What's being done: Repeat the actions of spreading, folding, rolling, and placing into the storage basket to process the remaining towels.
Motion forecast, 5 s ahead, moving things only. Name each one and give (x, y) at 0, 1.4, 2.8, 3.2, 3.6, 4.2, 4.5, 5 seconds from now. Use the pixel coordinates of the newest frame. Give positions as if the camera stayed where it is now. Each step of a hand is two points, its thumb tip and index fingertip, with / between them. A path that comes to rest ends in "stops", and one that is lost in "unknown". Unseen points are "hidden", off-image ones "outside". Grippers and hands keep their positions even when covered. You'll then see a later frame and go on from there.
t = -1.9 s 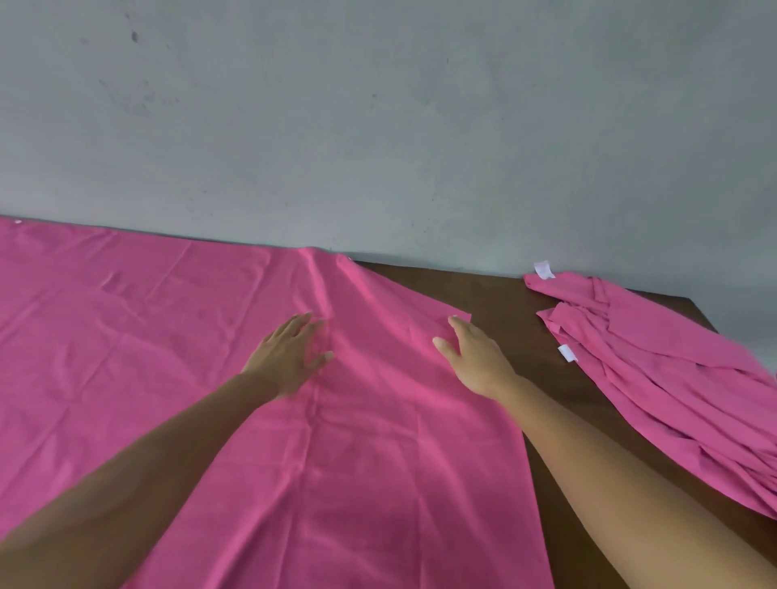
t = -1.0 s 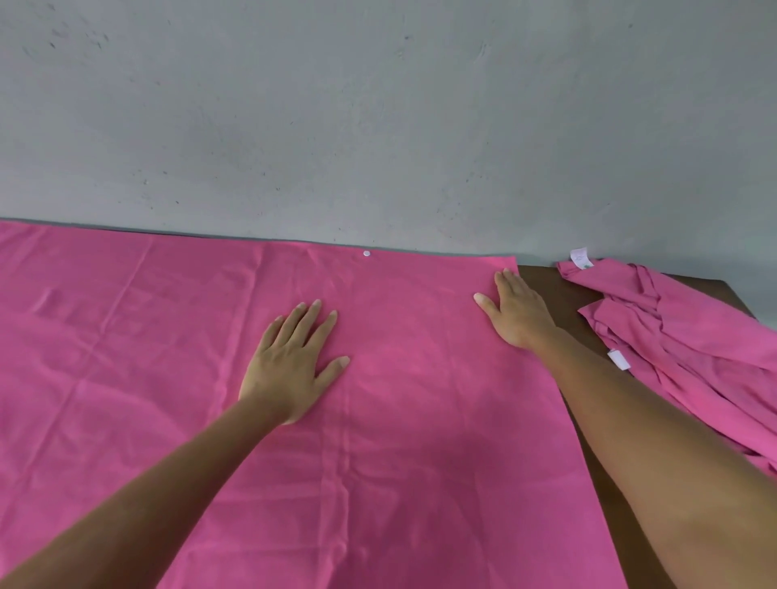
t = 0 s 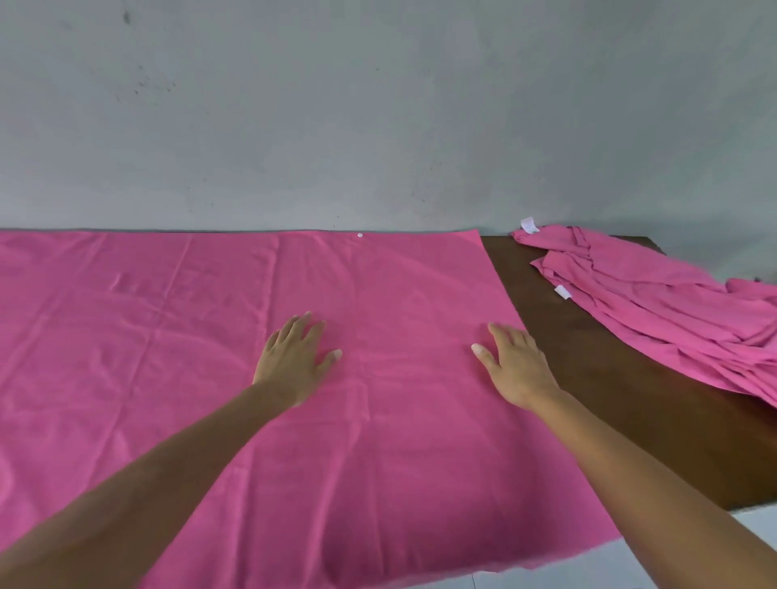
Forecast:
pink towel with snap buttons: (243, 376) (386, 388) (294, 420) (256, 415) (200, 402) (59, 451) outside outside
left hand: (337, 348)/(322, 319) (516, 320)/(521, 316) (414, 282)/(421, 291) (370, 277)/(365, 283) (315, 278)/(312, 283) (141, 287)/(133, 293) outside outside
right hand: (477, 345)/(493, 324) (611, 517)/(619, 518) (562, 536)/(563, 574) (505, 569)/outside outside outside outside outside

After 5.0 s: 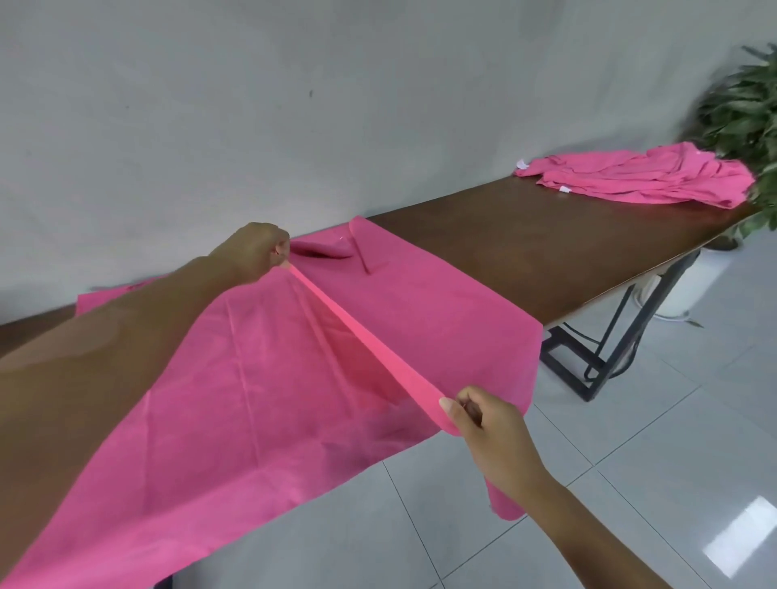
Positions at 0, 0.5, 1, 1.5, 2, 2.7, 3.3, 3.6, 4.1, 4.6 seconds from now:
pink towel with snap buttons: (316, 376) (303, 374) (302, 380) (293, 378) (287, 383) (263, 384) (263, 384) (263, 384) (263, 384) (247, 379)
left hand: (272, 260)/(276, 262) (178, 275)/(176, 274) (81, 281)/(76, 279) outside outside outside (53, 399)/(47, 397) (66, 346)/(60, 348) (119, 322)/(124, 311) (138, 321)/(130, 319)
right hand: (445, 399)/(468, 427) (300, 455)/(317, 489) (121, 511)/(134, 549) outside outside (71, 521)/(69, 535) (157, 414)/(156, 424) (164, 358)/(162, 366) (180, 328)/(176, 335) (199, 311)/(197, 316)

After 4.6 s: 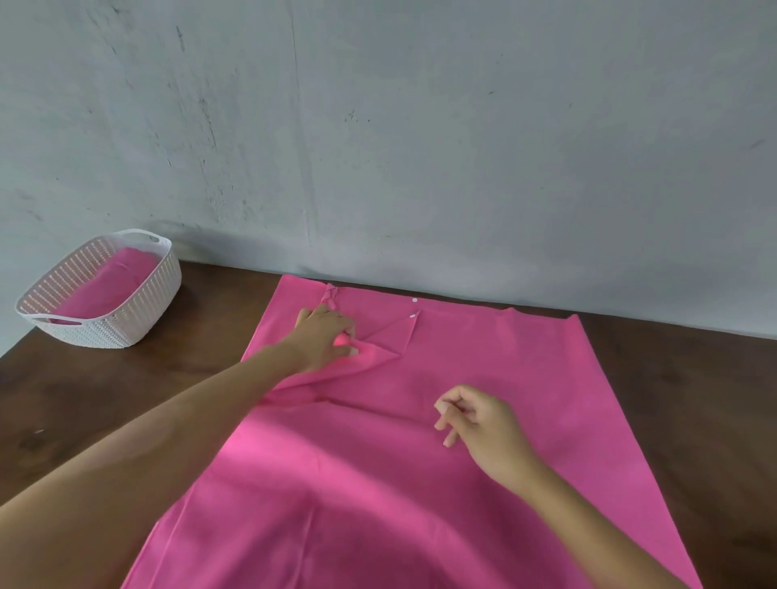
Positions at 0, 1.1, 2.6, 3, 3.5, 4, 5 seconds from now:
pink towel with snap buttons: (413, 443) (385, 424) (389, 424) (426, 437) (417, 442) (414, 451) (422, 461)
left hand: (355, 349)/(347, 340) (286, 349)/(275, 345) (291, 320)/(283, 326) (297, 330)/(290, 336) stops
right hand: (444, 407)/(441, 416) (323, 304)/(322, 314) (360, 259)/(356, 256) (479, 305)/(473, 308) (525, 328)/(522, 324) (562, 365)/(559, 365) (602, 370)/(600, 356)

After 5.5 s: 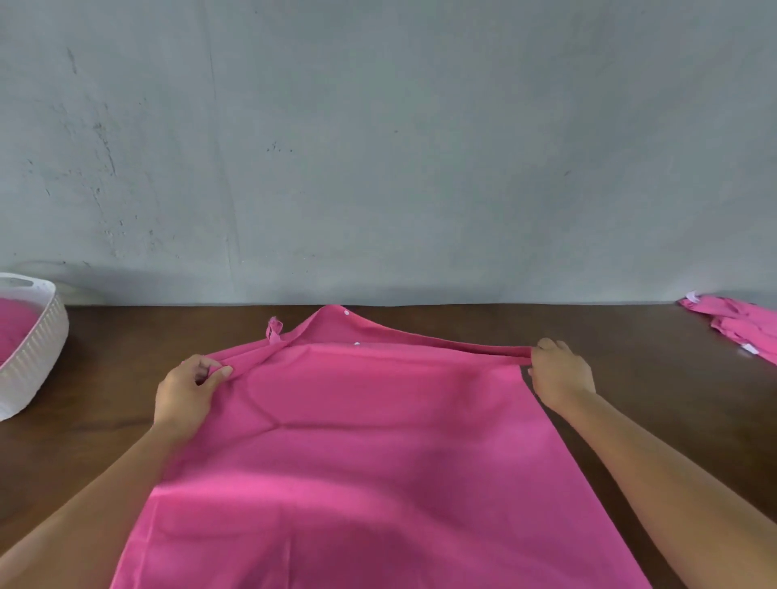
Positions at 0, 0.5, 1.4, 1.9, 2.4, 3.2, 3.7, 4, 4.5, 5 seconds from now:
pink towel with snap buttons: (370, 468) (364, 511) outside outside outside outside outside outside outside (392, 583)
left hand: (229, 372)/(224, 378) (205, 431)/(199, 442) outside outside unknown
right hand: (539, 365)/(537, 361) (576, 449)/(571, 456) outside outside outside outside outside outside (656, 539)/(641, 536) (618, 468)/(607, 468)

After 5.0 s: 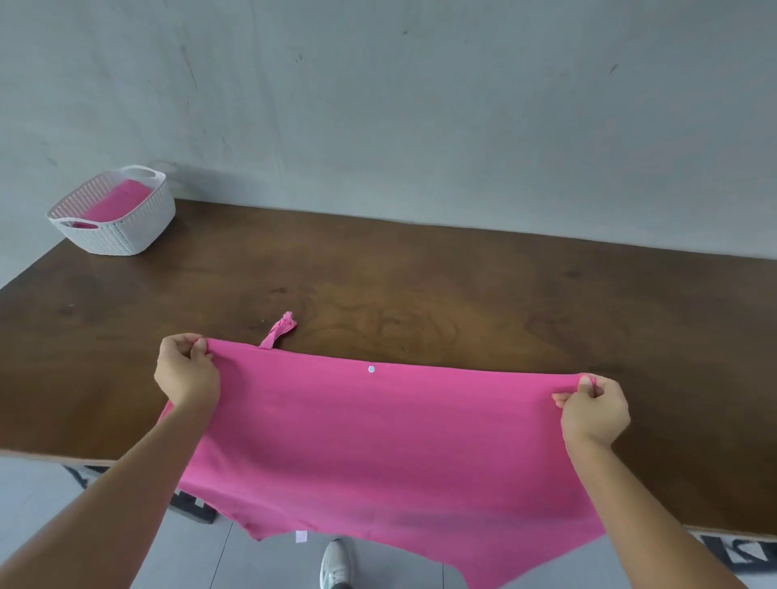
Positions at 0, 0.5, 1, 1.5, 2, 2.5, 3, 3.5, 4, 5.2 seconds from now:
pink towel with snap buttons: (382, 455) (392, 418) (409, 374) (405, 348) (402, 345) (402, 356) (402, 356) (402, 356) (415, 373) (378, 371)
left hand: (195, 346)/(199, 342) (241, 272)/(244, 270) (267, 232)/(267, 231) (284, 210)/(283, 210) (301, 208)/(293, 202) (373, 250)/(374, 238) (500, 327)/(511, 317) (564, 325)/(575, 321) (561, 316)/(565, 321) (446, 262)/(452, 268)
right hand: (592, 382)/(581, 381) (563, 306)/(555, 306) (549, 264)/(545, 264) (541, 237)/(539, 237) (534, 233)/(536, 233) (537, 287)/(537, 275) (548, 372)/(571, 361) (614, 461)/(624, 449) (643, 491)/(640, 517) (524, 490)/(524, 521)

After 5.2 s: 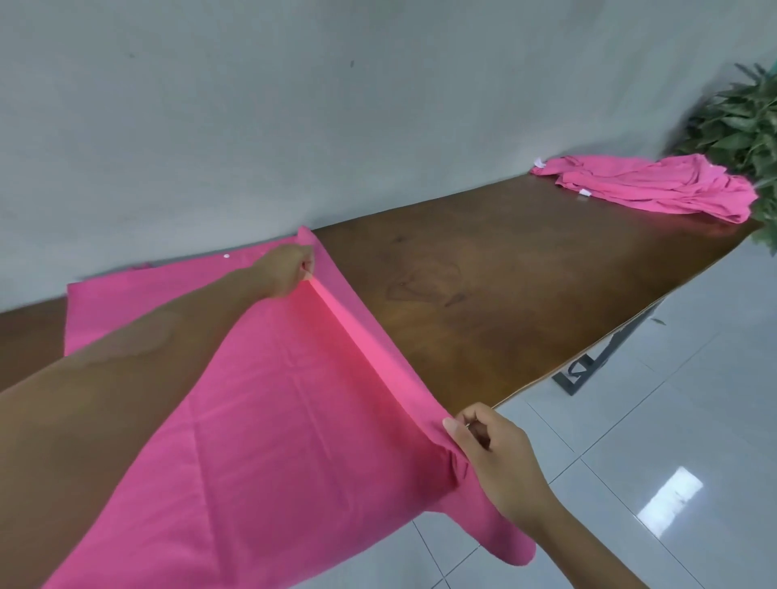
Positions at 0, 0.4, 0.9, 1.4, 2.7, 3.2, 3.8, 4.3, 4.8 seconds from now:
pink towel with snap buttons: (279, 407) (253, 425) (228, 436) (217, 436) (190, 442) (184, 450) stops
left hand: (295, 273)/(303, 276) (208, 280)/(213, 284) (72, 303)/(83, 308) (13, 387)/(27, 387) (243, 524)/(239, 475) (243, 523)/(241, 473) (244, 522)/(240, 474) (208, 515)/(210, 475) (96, 401)/(84, 374)
right hand: (448, 421)/(458, 444) (322, 496)/(337, 524) outside outside (336, 554)/(327, 574) outside outside (319, 472)/(334, 495) (224, 389)/(231, 410)

